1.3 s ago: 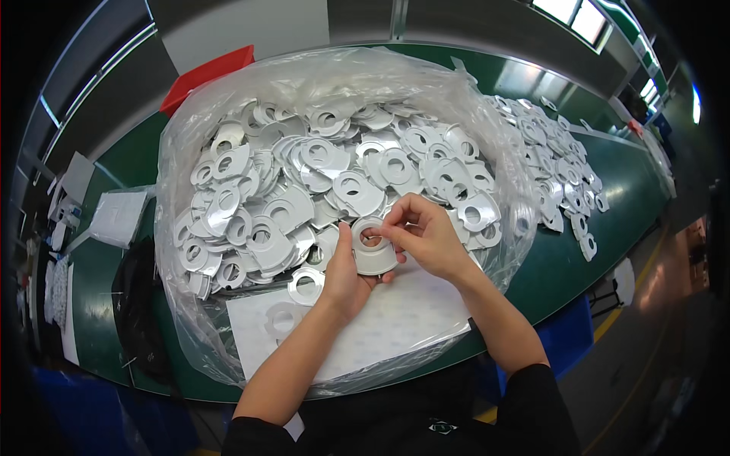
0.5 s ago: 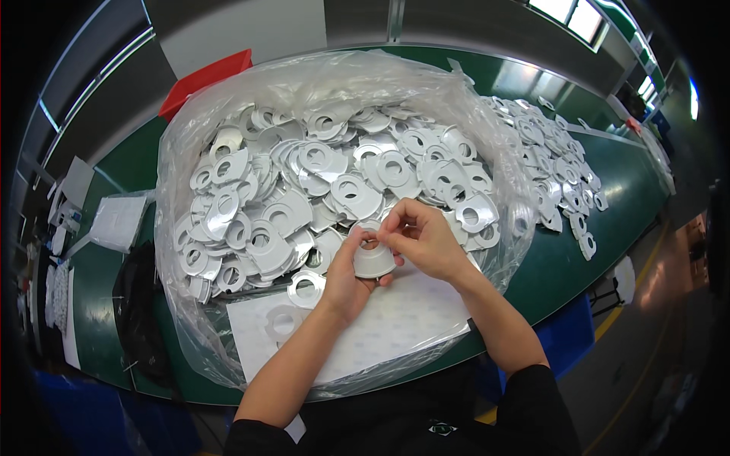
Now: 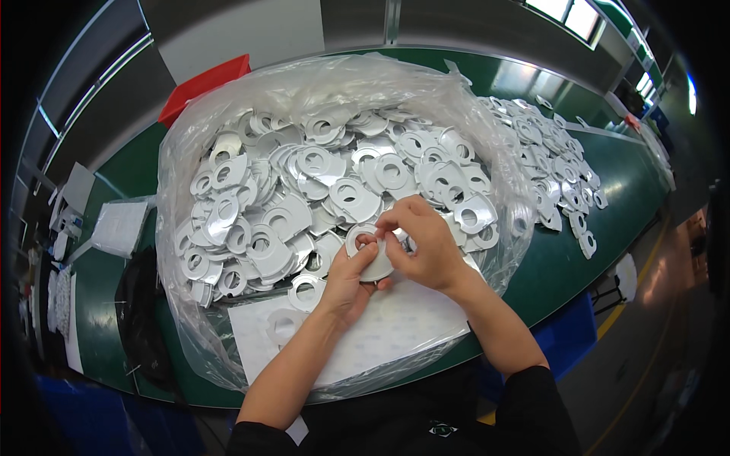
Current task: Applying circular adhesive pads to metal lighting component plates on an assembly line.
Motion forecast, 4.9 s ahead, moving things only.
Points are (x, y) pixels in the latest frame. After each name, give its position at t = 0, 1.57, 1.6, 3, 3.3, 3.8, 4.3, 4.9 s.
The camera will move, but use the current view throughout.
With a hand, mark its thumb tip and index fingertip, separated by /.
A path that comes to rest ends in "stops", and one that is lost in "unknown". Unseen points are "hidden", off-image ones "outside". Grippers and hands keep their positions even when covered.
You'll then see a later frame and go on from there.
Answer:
metal plate with round hole: (324, 254) (324, 254) (324, 254) (324, 254) (330, 251) (333, 235) (358, 242) (368, 250)
left hand: (372, 242)/(376, 239) (334, 230)/(391, 252) (334, 230)/(390, 253) (330, 240)/(315, 237) (339, 270)/(322, 258) (331, 240)/(322, 242) (322, 223)/(359, 230) (336, 227)/(379, 232)
right hand: (392, 234)/(387, 221) (384, 259)/(403, 240) (386, 261)/(402, 240) (507, 157)/(496, 150) (362, 309)/(359, 295) (379, 332)/(369, 313) (375, 330)/(367, 318) (384, 234)/(389, 225)

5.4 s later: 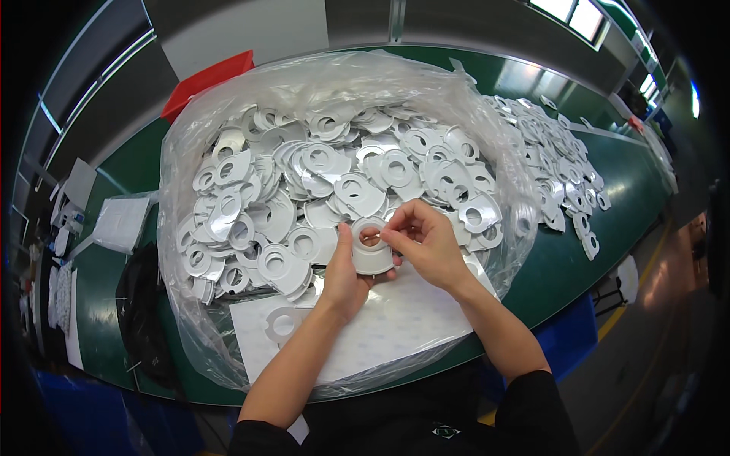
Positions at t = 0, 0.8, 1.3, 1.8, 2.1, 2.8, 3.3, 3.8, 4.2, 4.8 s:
metal plate with round hole: (372, 249) (373, 250) (368, 251) (376, 257) (379, 261) (379, 262) (391, 238) hidden hidden hidden
metal plate with round hole: (311, 245) (311, 245) (311, 245) (311, 245) (311, 245) (311, 245) (311, 245) (318, 250) (329, 229) (342, 232)
left hand: (337, 223)/(381, 231) (370, 235)/(381, 236) (365, 244)/(375, 233) (376, 252)/(393, 241) (356, 231)/(398, 246) (333, 220)/(391, 250) (357, 220)/(393, 224) (321, 265)/(303, 238) (338, 235)/(323, 235) (306, 213)/(338, 217)
right hand: (386, 236)/(393, 228) (384, 241)/(390, 235) (402, 233)/(390, 216) (391, 237)/(389, 236) (387, 236)/(397, 243) (395, 251)/(403, 244) (411, 206)/(413, 222) (389, 240)/(385, 230) (363, 305)/(364, 280) (365, 311)/(359, 301)

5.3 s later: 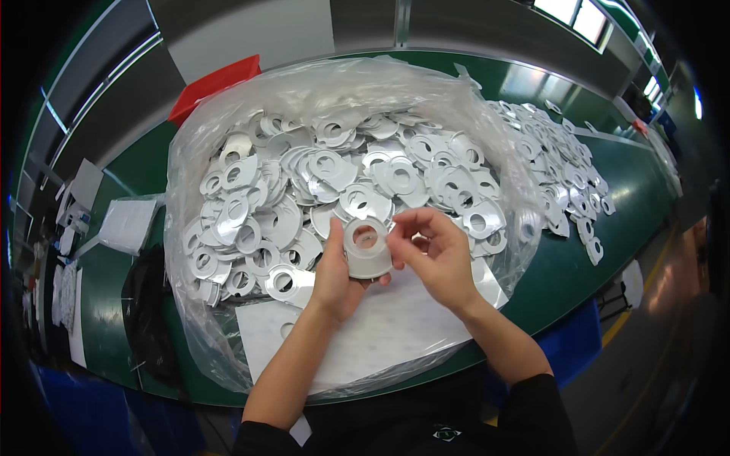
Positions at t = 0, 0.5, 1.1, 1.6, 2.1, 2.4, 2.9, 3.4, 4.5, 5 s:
metal plate with round hole: (367, 249) (370, 252) (373, 256) (373, 258) (372, 257) (371, 255) (382, 259) (388, 268) (483, 164) hidden
right hand: (394, 244)/(393, 221) (387, 236)/(392, 227) (387, 238)/(393, 231) (386, 237)/(393, 235) (390, 240)/(391, 231) (412, 231)/(399, 211) (396, 239)/(397, 242) (386, 250)/(415, 254) (511, 169)/(499, 173) (355, 336)/(350, 319)

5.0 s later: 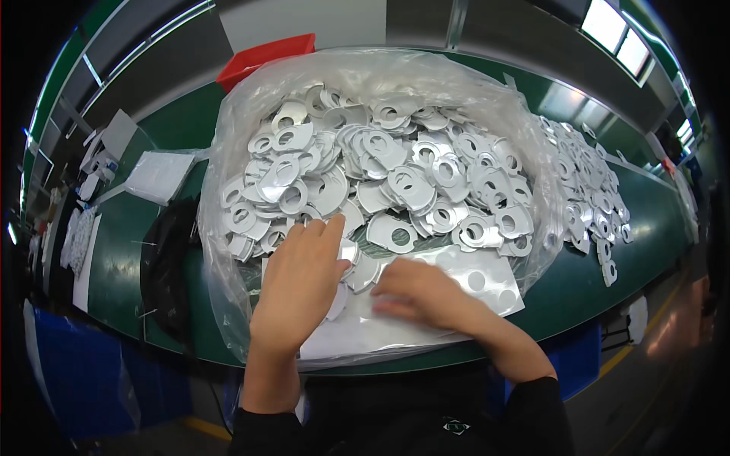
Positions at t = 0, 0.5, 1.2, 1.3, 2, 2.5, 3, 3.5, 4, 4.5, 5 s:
metal plate with round hole: hidden (346, 232) (404, 230) (401, 230) (415, 234) (412, 242) (410, 244) (410, 244) (411, 245) (407, 246) (414, 248)
white sheet of adhesive pads: (415, 307) (422, 304) (429, 300) stops
clear circular adhesive pad: hidden hidden hidden hidden (432, 216) (415, 229) (410, 231) (410, 232) (410, 232) (406, 232) hidden
left hand: (341, 266)/(341, 224) (318, 260)/(329, 235) (370, 198)/(394, 223) (367, 201)/(399, 214) (411, 227)/(420, 226) (384, 214)/(429, 226) (382, 214)/(425, 232) unknown
right hand: (382, 311)/(380, 294) (398, 320)/(385, 291) (399, 317)/(393, 296) (403, 318)/(396, 299) (451, 218)/(459, 207) (429, 227)/(435, 218) (427, 233)/(433, 223) (426, 234)/(432, 225) (426, 233)/(432, 228) (431, 239)/(430, 225) (430, 233)/(424, 223)

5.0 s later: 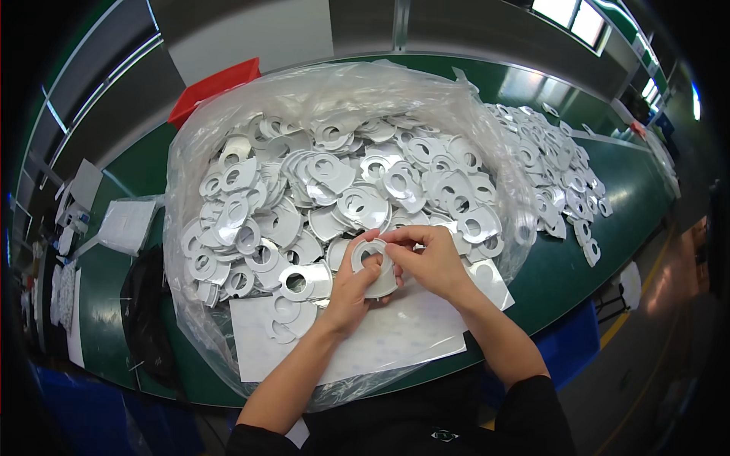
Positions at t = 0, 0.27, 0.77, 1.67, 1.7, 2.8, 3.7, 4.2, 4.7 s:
metal plate with round hole: (375, 269) (379, 275) (383, 280) (557, 109) (564, 108) hidden hidden hidden hidden
metal plate with round hole: (305, 282) (305, 282) (305, 282) (305, 282) (321, 279) (367, 262) stops
white sheet of adhesive pads: (399, 323) (399, 323) (399, 323) (399, 323) (399, 323) (407, 310) (397, 324) stops
left hand: (377, 266)/(378, 237) (383, 271)/(378, 232) (345, 247)/(380, 234) (342, 301)/(329, 252) (324, 303)/(314, 262) (333, 239)/(372, 246) (338, 242)/(385, 250) stops
right hand: (388, 251)/(381, 242) (392, 252)/(390, 253) (376, 270)/(409, 259) (523, 169)/(512, 160) (527, 167)/(517, 155) (374, 362)/(362, 343) (382, 254)/(386, 254) stops

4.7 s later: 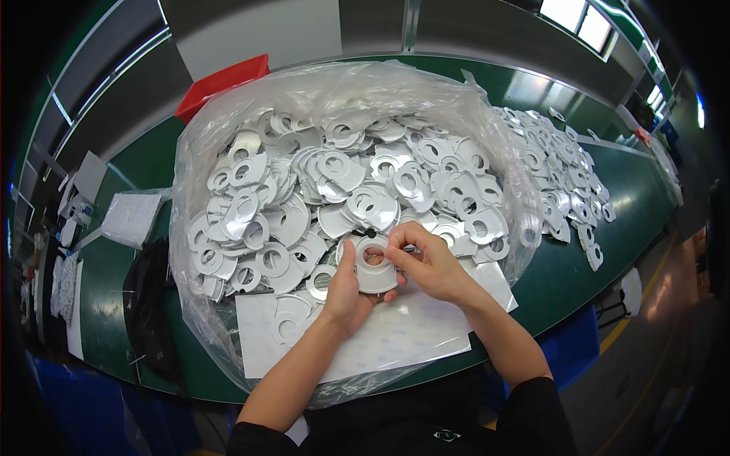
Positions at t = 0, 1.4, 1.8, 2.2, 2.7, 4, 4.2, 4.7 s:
metal plate with round hole: (375, 266) (381, 270) (386, 276) (389, 278) (388, 280) hidden hidden hidden
metal plate with round hole: hidden (358, 251) (358, 251) (358, 251) (358, 251) (358, 251) (333, 284) (340, 244)
left hand: (344, 240)/(388, 250) (343, 238)/(397, 256) (349, 242)/(404, 264) (349, 240)/(399, 267) (346, 232)/(397, 267) (339, 326)/(328, 285) (331, 306)/(330, 269) (336, 230)/(339, 237)
right hand: (388, 254)/(392, 256) (398, 245)/(393, 244) (395, 249)/(403, 255) (383, 273)/(414, 257) (400, 259)/(411, 260) (403, 255)/(398, 241) (367, 356)/(357, 343) (357, 357)/(340, 346)

